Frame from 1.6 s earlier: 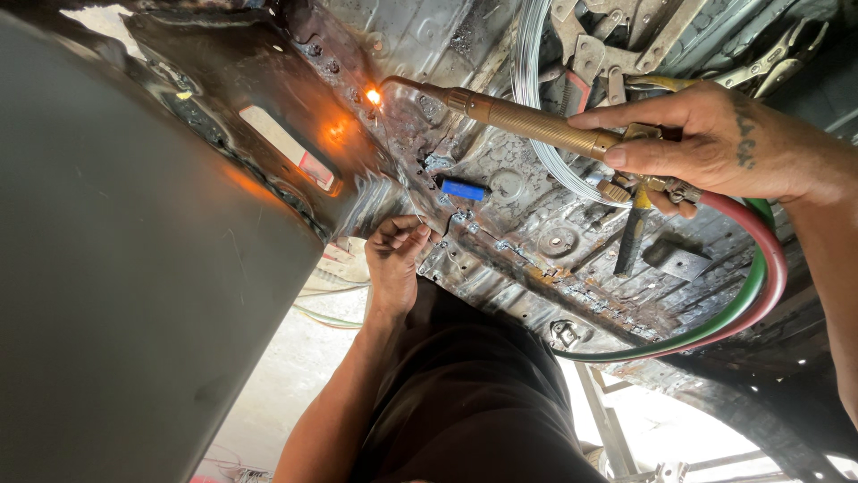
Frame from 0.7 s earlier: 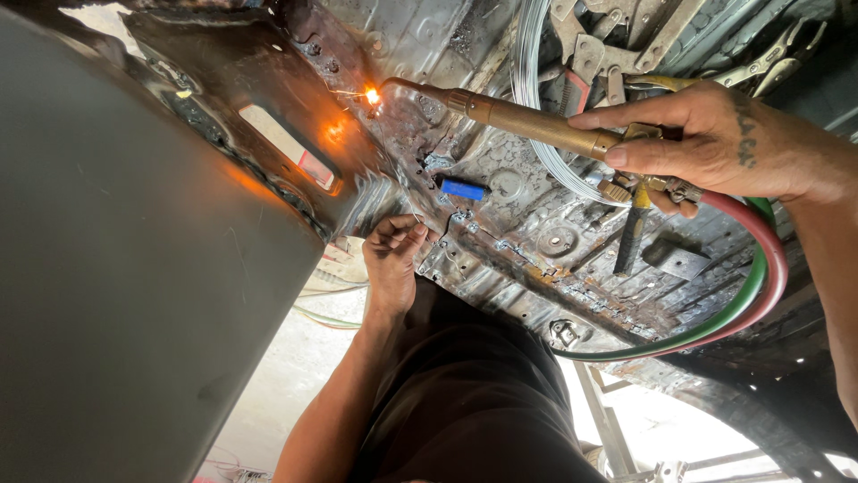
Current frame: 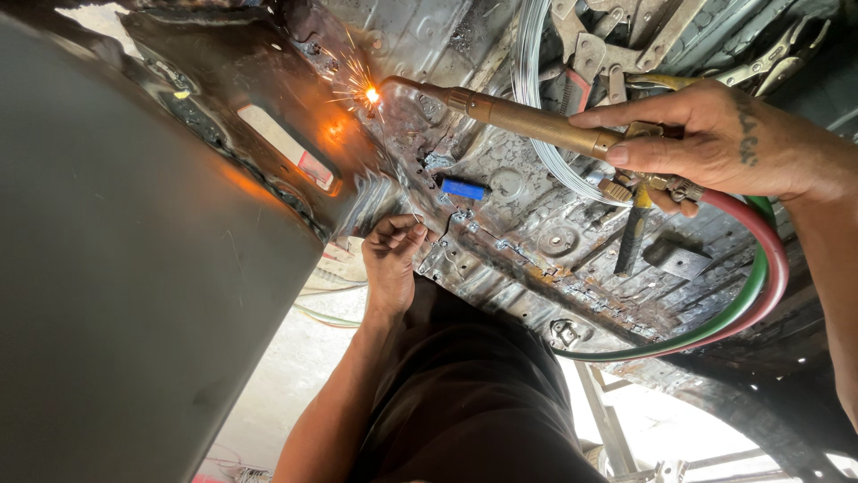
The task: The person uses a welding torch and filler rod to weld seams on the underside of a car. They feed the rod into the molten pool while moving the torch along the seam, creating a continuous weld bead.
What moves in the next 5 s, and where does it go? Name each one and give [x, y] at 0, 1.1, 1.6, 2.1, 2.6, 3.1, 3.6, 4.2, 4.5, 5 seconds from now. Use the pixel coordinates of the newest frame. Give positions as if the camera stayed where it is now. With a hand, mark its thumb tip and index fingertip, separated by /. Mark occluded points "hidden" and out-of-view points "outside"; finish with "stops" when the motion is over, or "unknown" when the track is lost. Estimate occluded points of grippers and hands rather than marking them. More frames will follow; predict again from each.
brass welding torch: [538, 125] [540, 128] [542, 130] [541, 135] [539, 138] [539, 138] [538, 137] [534, 138] stops
right hand: [621, 154]/[582, 129] [621, 158]/[586, 132] [627, 160]/[587, 134] [625, 166]/[586, 139] [624, 169]/[585, 142] [616, 170]/[584, 144] [620, 167]/[581, 141] [614, 167]/[576, 143] [612, 168]/[577, 142] [602, 174]/[572, 147]

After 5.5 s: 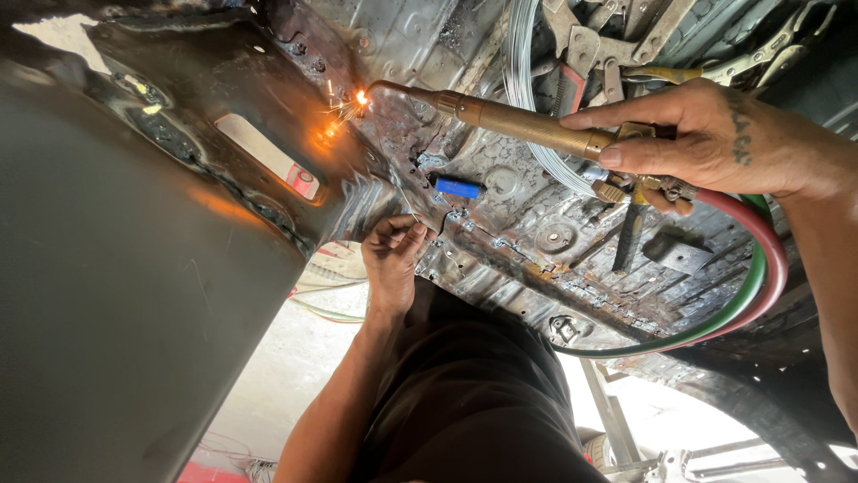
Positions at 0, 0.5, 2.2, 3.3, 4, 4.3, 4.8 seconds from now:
brass welding torch: [528, 127] [527, 128] [506, 425] [345, 396] [346, 394] [351, 395] [356, 393]
thin filler rod: [404, 196] [402, 195] [446, 403] [299, 397] [305, 397] [306, 398] [313, 397]
yellow-handled hammer with black grip: [637, 207] [637, 207] [637, 207] [389, 163] [396, 158] [398, 151] [403, 149]
left hand: [421, 228]/[420, 224] [418, 225]/[418, 220] [460, 427]/[467, 408] [309, 401]/[312, 383] [313, 405]/[315, 386] [318, 400]/[321, 381] [324, 401]/[327, 389]
right hand: [612, 160]/[572, 132] [612, 161]/[570, 133] [650, 283]/[703, 244] [390, 198]/[381, 154] [392, 197]/[398, 156] [395, 193]/[401, 153] [400, 194]/[409, 157]

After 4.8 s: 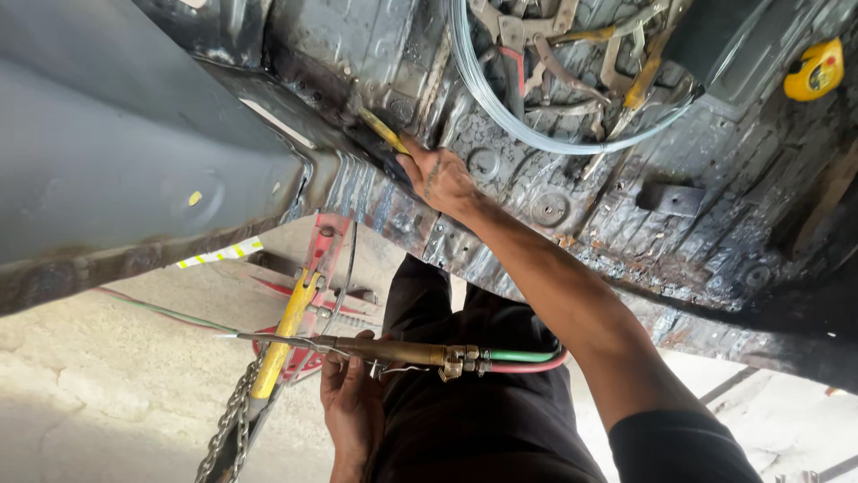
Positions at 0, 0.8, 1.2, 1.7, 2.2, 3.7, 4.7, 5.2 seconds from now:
brass welding torch: [383, 349] [382, 356] [410, 349] [576, 350] [663, 251] [708, 219] [662, 221] [635, 200]
thin filler rod: [342, 354] [340, 359] [364, 341] [531, 306] [495, 286] [438, 274] [459, 275] [429, 241]
yellow-handled hammer with black grip: [397, 142] [533, 133] [607, 118] stops
left hand: [353, 357]/[354, 346] [350, 365]/[351, 350] [377, 350]/[377, 342] [548, 333]/[547, 335] [499, 304]/[503, 301] [442, 295]/[448, 284] [458, 286]/[464, 278] [426, 245]/[432, 245]
right hand: [393, 151]/[394, 119] [533, 143]/[534, 110] [586, 192]/[609, 159] [619, 456]/[598, 370] [723, 397]/[725, 312] [770, 399]/[804, 299] [725, 398]/[738, 293] [698, 364]/[713, 267]

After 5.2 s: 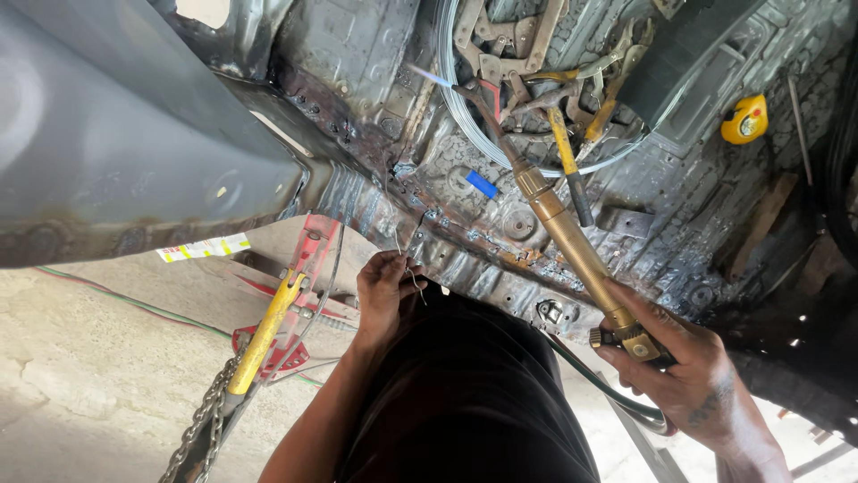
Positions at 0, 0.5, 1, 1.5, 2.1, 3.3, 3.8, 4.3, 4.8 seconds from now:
brass welding torch: [563, 228] [555, 233] [543, 259] [541, 269] [531, 278] [522, 288] [486, 298] [475, 299] [461, 265]
thin filler rod: [402, 252] [408, 257] [412, 276] [393, 273] [391, 286] [384, 293] [338, 259] [336, 250] [352, 231]
left hand: [400, 256]/[405, 256] [399, 265]/[404, 267] [411, 281]/[416, 282] [386, 273]/[391, 277] [385, 288]/[388, 289] [379, 309]/[382, 306] [347, 282]/[346, 289] [334, 263]/[328, 265] [346, 250]/[343, 250]
right hand: [602, 360]/[618, 284] [592, 353]/[603, 280] [573, 370]/[584, 305] [576, 385]/[582, 320] [571, 389]/[577, 322] [552, 395]/[559, 329] [497, 398]/[513, 338] [489, 395]/[500, 343] [487, 322]/[480, 286]

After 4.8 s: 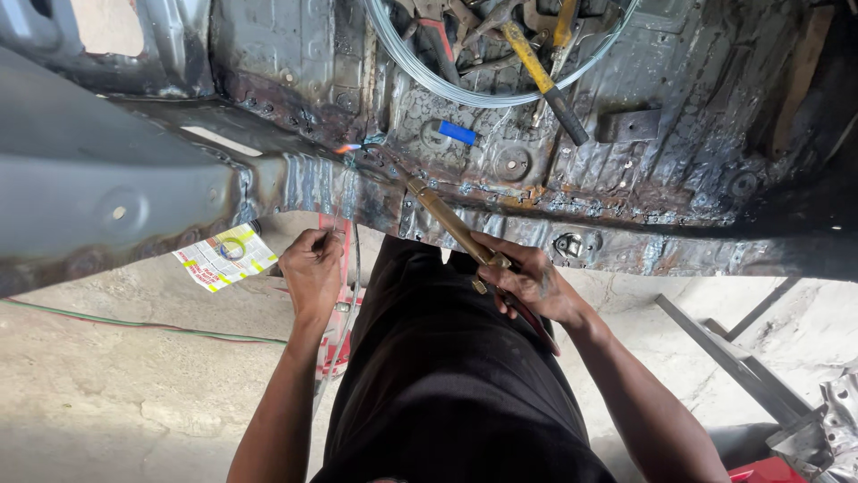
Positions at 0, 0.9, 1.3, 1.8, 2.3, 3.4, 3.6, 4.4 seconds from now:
left hand: [334, 236]/[332, 236] [337, 220]/[341, 226] [336, 221]/[337, 229] [335, 223]/[339, 229] [337, 223]/[341, 229] stops
right hand: [484, 270]/[474, 235] [486, 251]/[472, 224] stops

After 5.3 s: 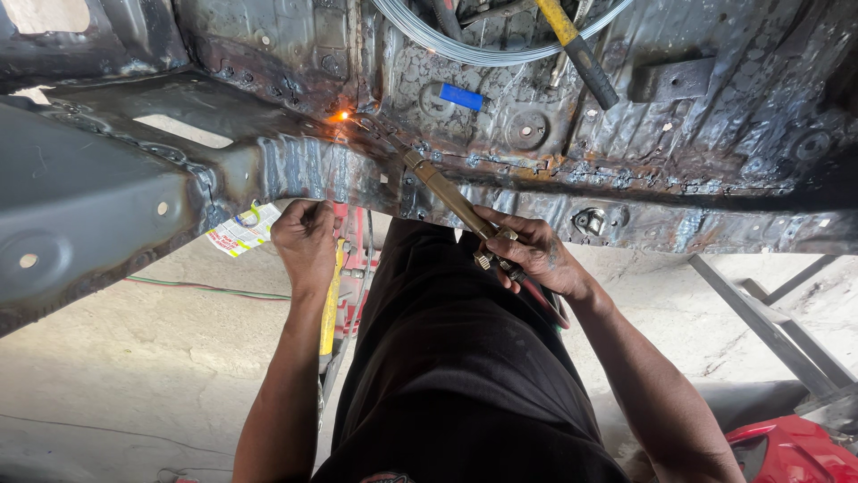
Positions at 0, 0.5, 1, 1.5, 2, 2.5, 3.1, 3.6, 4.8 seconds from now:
brass welding torch: [446, 192] [448, 189] [447, 191] [446, 192] [444, 194] [443, 196] [444, 198] [440, 203] [427, 221]
left hand: [328, 199]/[332, 208] [329, 201]/[332, 210] [327, 203]/[332, 212] [327, 201]/[332, 210] [327, 205]/[331, 212] [326, 205]/[330, 215] [326, 206]/[331, 213] [322, 207]/[326, 216] [316, 209]/[318, 226]
right hand: [491, 240]/[476, 210] [488, 253]/[477, 209] [486, 257]/[476, 208] [482, 258]/[473, 211] [487, 245]/[475, 215] [488, 246]/[475, 217] [485, 249]/[473, 218] [480, 255]/[471, 223] [460, 277]/[456, 242]

